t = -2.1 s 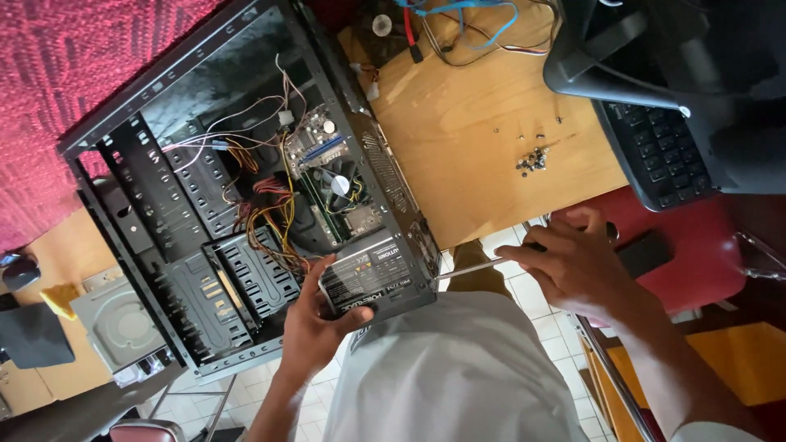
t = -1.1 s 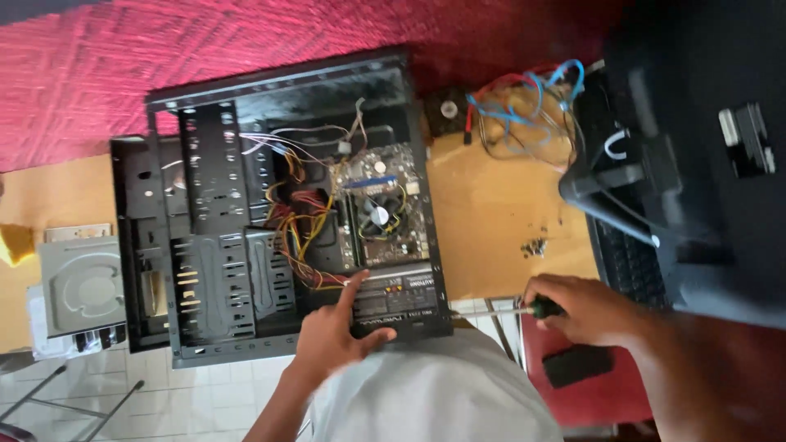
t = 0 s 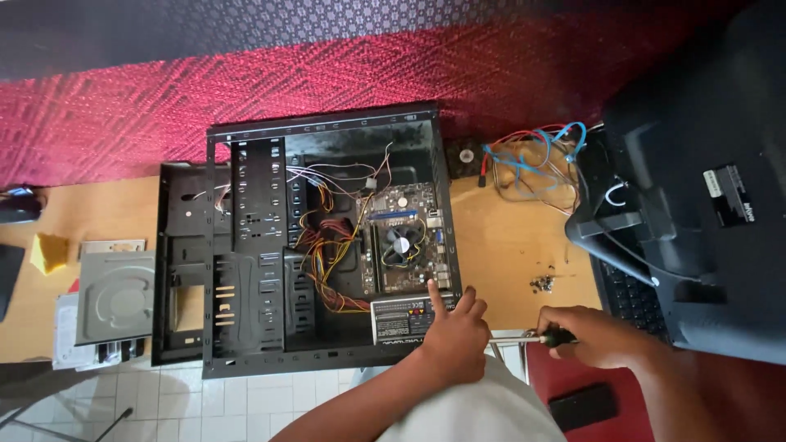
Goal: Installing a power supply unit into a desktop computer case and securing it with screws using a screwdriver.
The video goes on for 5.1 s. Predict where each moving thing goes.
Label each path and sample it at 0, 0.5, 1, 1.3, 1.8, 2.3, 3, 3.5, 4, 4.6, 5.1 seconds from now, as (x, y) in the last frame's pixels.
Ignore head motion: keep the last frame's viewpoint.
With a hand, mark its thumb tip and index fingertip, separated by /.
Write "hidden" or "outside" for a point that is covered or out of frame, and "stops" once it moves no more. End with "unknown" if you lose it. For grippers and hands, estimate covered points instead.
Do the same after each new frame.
right hand: (551, 353)/(543, 340) (551, 346)/(540, 339) (565, 351)/(560, 333) (558, 349)/(554, 339) (563, 356)/(556, 335) (558, 340)/(547, 335) (557, 352)/(545, 329) (553, 346)/(537, 336) (554, 359)/(540, 320) (552, 343)/(547, 335) (564, 357)/(538, 318)

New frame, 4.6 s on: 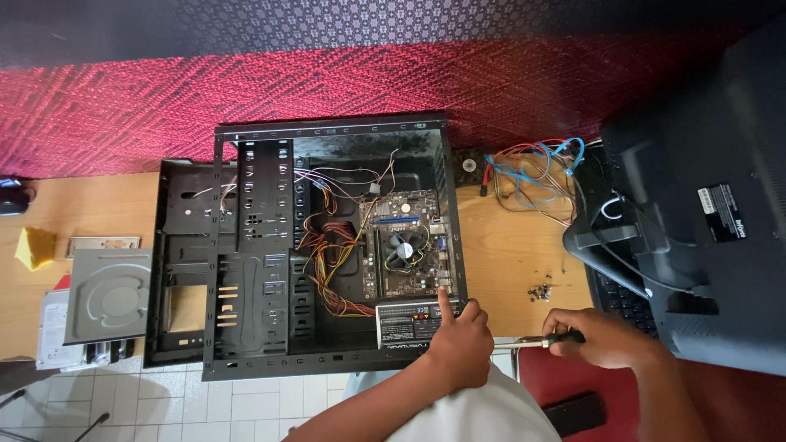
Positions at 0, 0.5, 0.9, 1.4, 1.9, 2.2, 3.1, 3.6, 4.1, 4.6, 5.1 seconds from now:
right hand: (552, 351)/(546, 344) (563, 365)/(538, 326) (558, 354)/(541, 331) (562, 369)/(539, 329) (559, 360)/(540, 333) (559, 358)/(542, 339) (557, 362)/(542, 329) (554, 349)/(547, 343) (559, 366)/(540, 331) (555, 352)/(543, 340) (552, 364)/(538, 330)

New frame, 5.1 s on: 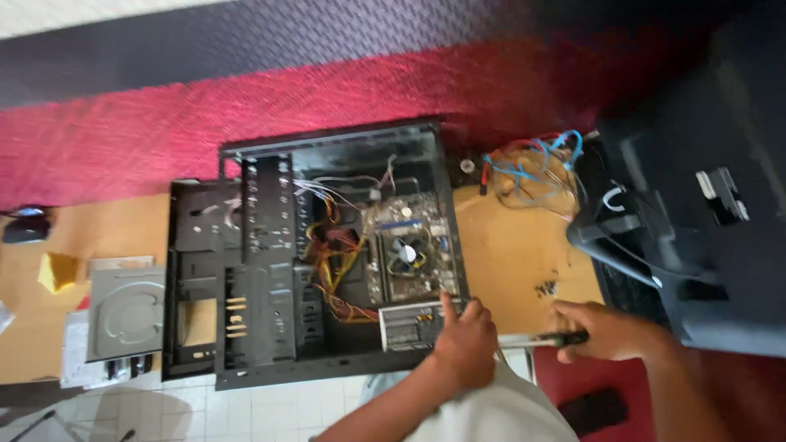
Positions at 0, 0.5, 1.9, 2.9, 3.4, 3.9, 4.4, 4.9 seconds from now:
left hand: (495, 362)/(483, 330) (491, 355)/(478, 336) (452, 371)/(442, 296) (486, 360)/(490, 340) (480, 346)/(480, 353) stops
right hand: (558, 360)/(542, 326) (553, 341)/(546, 327) (560, 359)/(545, 326) (548, 337)/(537, 328) (578, 358)/(553, 329) (566, 355)/(556, 341) (562, 351)/(551, 333) (564, 359)/(557, 338)

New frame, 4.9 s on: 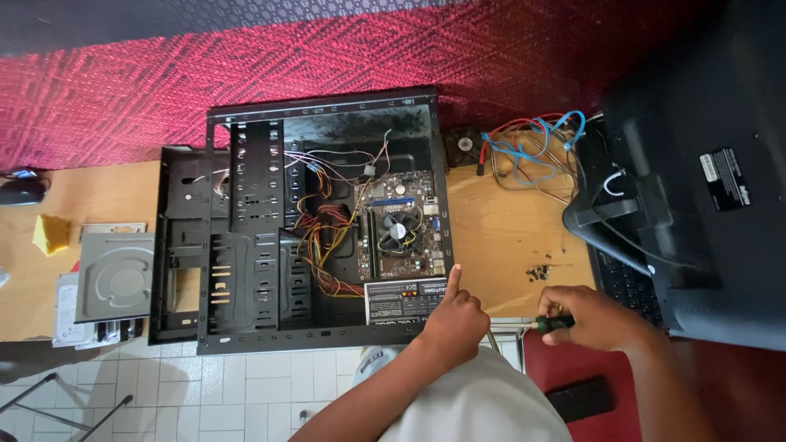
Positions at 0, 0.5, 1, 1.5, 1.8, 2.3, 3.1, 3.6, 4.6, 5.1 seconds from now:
left hand: (461, 325)/(462, 337) (468, 332)/(465, 335) (470, 329)/(487, 303) (470, 331)/(484, 313) (485, 320)/(490, 311) (479, 326)/(482, 316) (470, 343)/(468, 297) (471, 335)/(462, 316) unknown
right hand: (548, 341)/(543, 320) (544, 325)/(539, 326) (544, 337)/(545, 315) (543, 323)/(544, 314) (542, 329)/(540, 324) (541, 337)/(527, 317) (540, 342)/(538, 315) (543, 315)/(533, 318) (548, 326)/(544, 314) (553, 326)/(547, 315)

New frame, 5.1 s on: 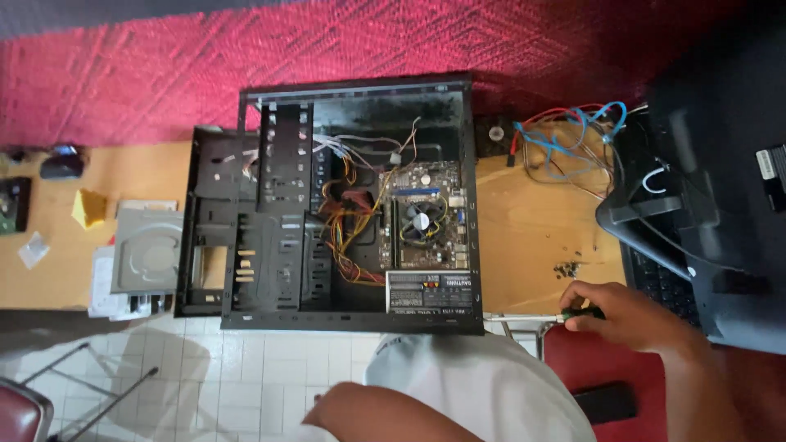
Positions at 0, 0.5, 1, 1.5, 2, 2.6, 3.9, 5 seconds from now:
right hand: (567, 324)/(563, 313) (564, 314)/(558, 308) (563, 344)/(549, 322) (565, 335)/(558, 316) (564, 332)/(554, 325) (566, 328)/(562, 324) (566, 330)/(551, 320) (560, 327)/(561, 323)

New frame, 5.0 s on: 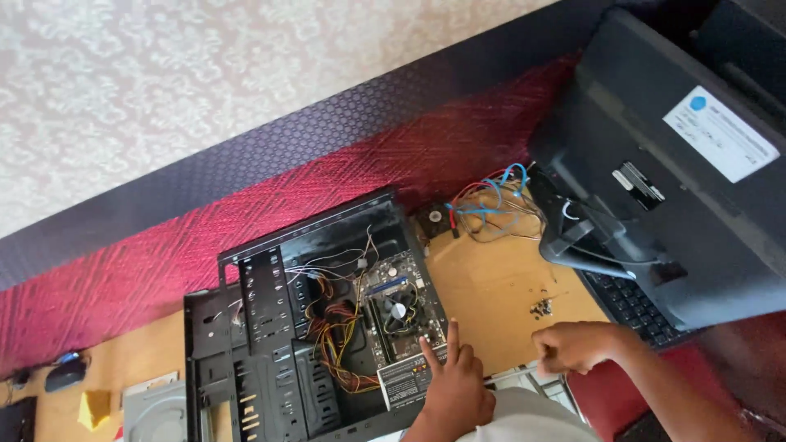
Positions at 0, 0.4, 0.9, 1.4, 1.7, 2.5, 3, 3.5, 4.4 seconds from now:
screwdriver with green and black handle: (533, 366) (538, 357) (539, 361) (539, 360) (537, 358) (566, 327) (494, 320) (472, 285) (463, 286)
left hand: (486, 387)/(472, 374) (486, 391)/(471, 363) (485, 388)/(471, 374) (483, 385)/(473, 370) (483, 388)/(472, 373) (488, 388)/(482, 377) (480, 398)/(478, 380) (397, 374)/(380, 372) (409, 382)/(378, 408)
right hand: (546, 367)/(546, 363) (548, 371)/(541, 348) (534, 353)/(560, 359) (554, 377)/(541, 353) (546, 367)/(545, 355) (573, 350)/(578, 345) (493, 335)/(489, 321) (474, 308)/(475, 284) (466, 330)/(482, 298)

